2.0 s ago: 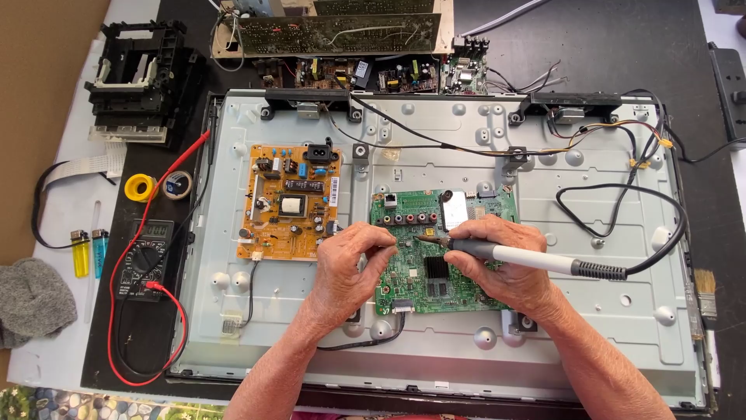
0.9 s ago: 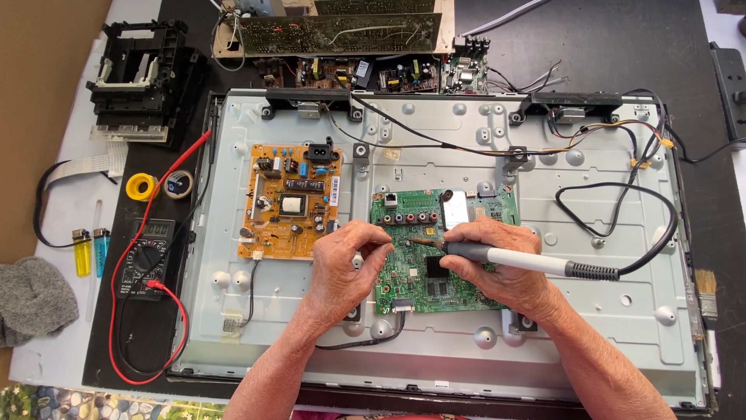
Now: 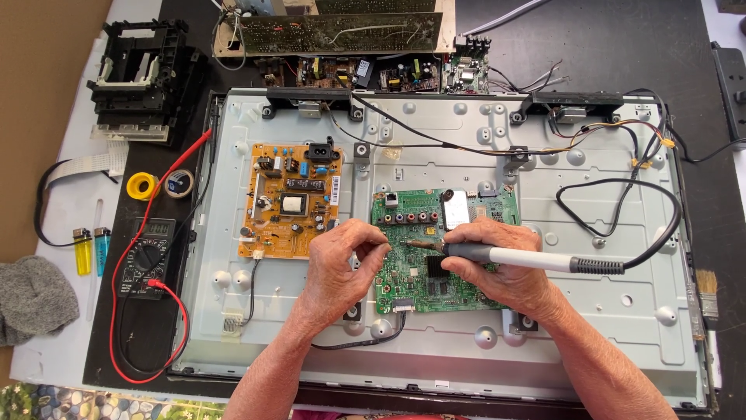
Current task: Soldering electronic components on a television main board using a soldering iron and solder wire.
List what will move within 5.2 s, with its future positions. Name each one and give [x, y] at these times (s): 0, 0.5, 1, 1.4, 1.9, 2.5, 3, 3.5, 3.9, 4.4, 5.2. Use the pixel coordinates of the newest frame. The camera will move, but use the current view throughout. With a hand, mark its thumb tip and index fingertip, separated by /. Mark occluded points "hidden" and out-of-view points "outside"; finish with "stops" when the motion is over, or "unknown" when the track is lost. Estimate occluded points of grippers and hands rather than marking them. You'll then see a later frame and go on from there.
white and grey soldering iron: [514, 257] [513, 258] [511, 258] [511, 258] [509, 257] [499, 224] [493, 220] [497, 220] [493, 227] stops
thin solder wire: [394, 245] [393, 248] [393, 248] [395, 248] [393, 249] [376, 246] [378, 248] [381, 259] stops
left hand: [387, 244]/[385, 246] [388, 248]/[386, 249] [388, 247]/[387, 249] [388, 248]/[388, 250] [388, 246]/[388, 248] [371, 244]/[369, 247] [373, 244]/[372, 249] [375, 254]/[374, 259] [376, 261]/[376, 264] stops
right hand: [441, 256]/[446, 238] [442, 257]/[446, 240] [440, 258]/[443, 240] [439, 259]/[442, 240] [438, 260]/[442, 240] [428, 242]/[429, 218] [424, 238]/[431, 222] [430, 242]/[434, 227] stops

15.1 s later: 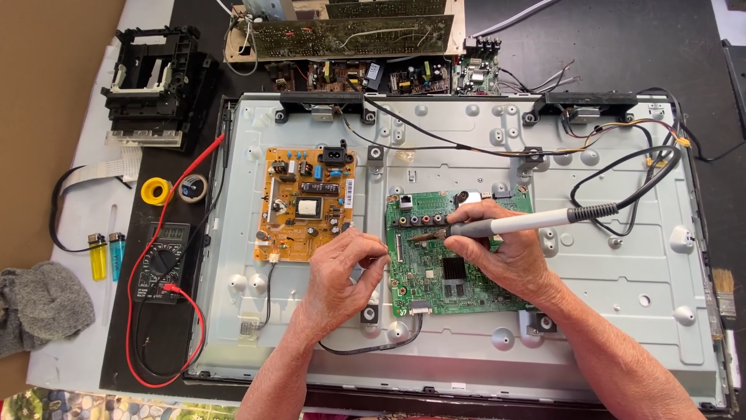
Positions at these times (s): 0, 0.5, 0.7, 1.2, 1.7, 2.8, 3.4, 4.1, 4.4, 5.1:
white and grey soldering iron: [515, 223] [515, 223] [515, 222] [515, 222] [515, 223] [530, 213] [542, 211] stops
thin solder wire: [393, 255] [393, 258] [393, 258] [393, 258] [394, 258] [391, 252] [396, 278] [409, 264] stops
left hand: [388, 253]/[386, 258] [389, 255]/[386, 260] [389, 257]/[386, 261] [389, 257]/[387, 263] [391, 258]/[389, 261] [386, 249]/[385, 255] [394, 281]/[393, 279] [406, 263]/[404, 260] stops
right hand: [449, 234]/[452, 219] [451, 234]/[454, 219] [450, 234]/[454, 218] [451, 234]/[454, 218] [449, 233]/[453, 217] [461, 218]/[467, 205] [472, 218]/[477, 211] stops

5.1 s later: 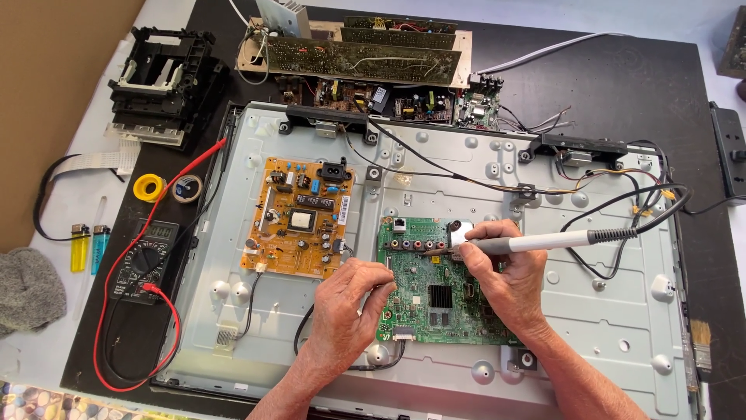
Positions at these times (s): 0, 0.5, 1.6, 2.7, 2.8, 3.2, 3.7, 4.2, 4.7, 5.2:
white and grey soldering iron: [530, 243] [531, 243] [529, 240] [532, 238] [532, 239] [532, 239] [532, 241] [530, 243] [543, 249] [550, 252]
right hand: [465, 245]/[469, 242] [465, 245]/[470, 242] [465, 245]/[469, 242] [468, 245]/[471, 243] [468, 246]/[471, 243] [467, 245]/[471, 243] [467, 246]/[470, 243] [465, 247]/[469, 244] [472, 252]/[474, 244] [484, 242]/[486, 230]

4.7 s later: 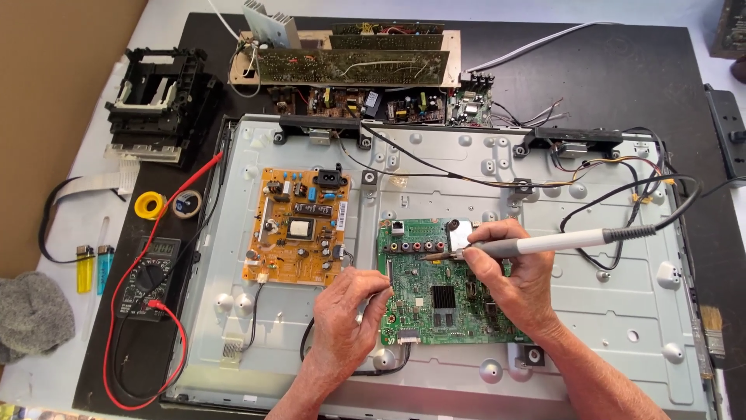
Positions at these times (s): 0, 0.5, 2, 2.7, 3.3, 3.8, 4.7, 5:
white and grey soldering iron: [540, 244] [548, 246] [566, 249] [553, 252] [552, 258] [548, 260] [557, 266] [540, 274]
thin solder wire: [395, 286] [390, 286] [385, 282] [384, 283] [379, 276] [376, 275] [385, 279] [383, 282]
left hand: [390, 289]/[388, 286] [386, 288]/[382, 286] [379, 285]/[378, 283] [380, 284]/[377, 284] [372, 278]/[371, 274] [369, 278]/[369, 273] [380, 280]/[380, 274] [379, 282]/[379, 276]
right hand: [469, 251]/[471, 242] [481, 240]/[483, 227] [494, 240]/[498, 230] [482, 247]/[487, 236] [478, 254]/[481, 240] [477, 256]/[480, 244] [484, 250]/[485, 254] [475, 253]/[479, 255]

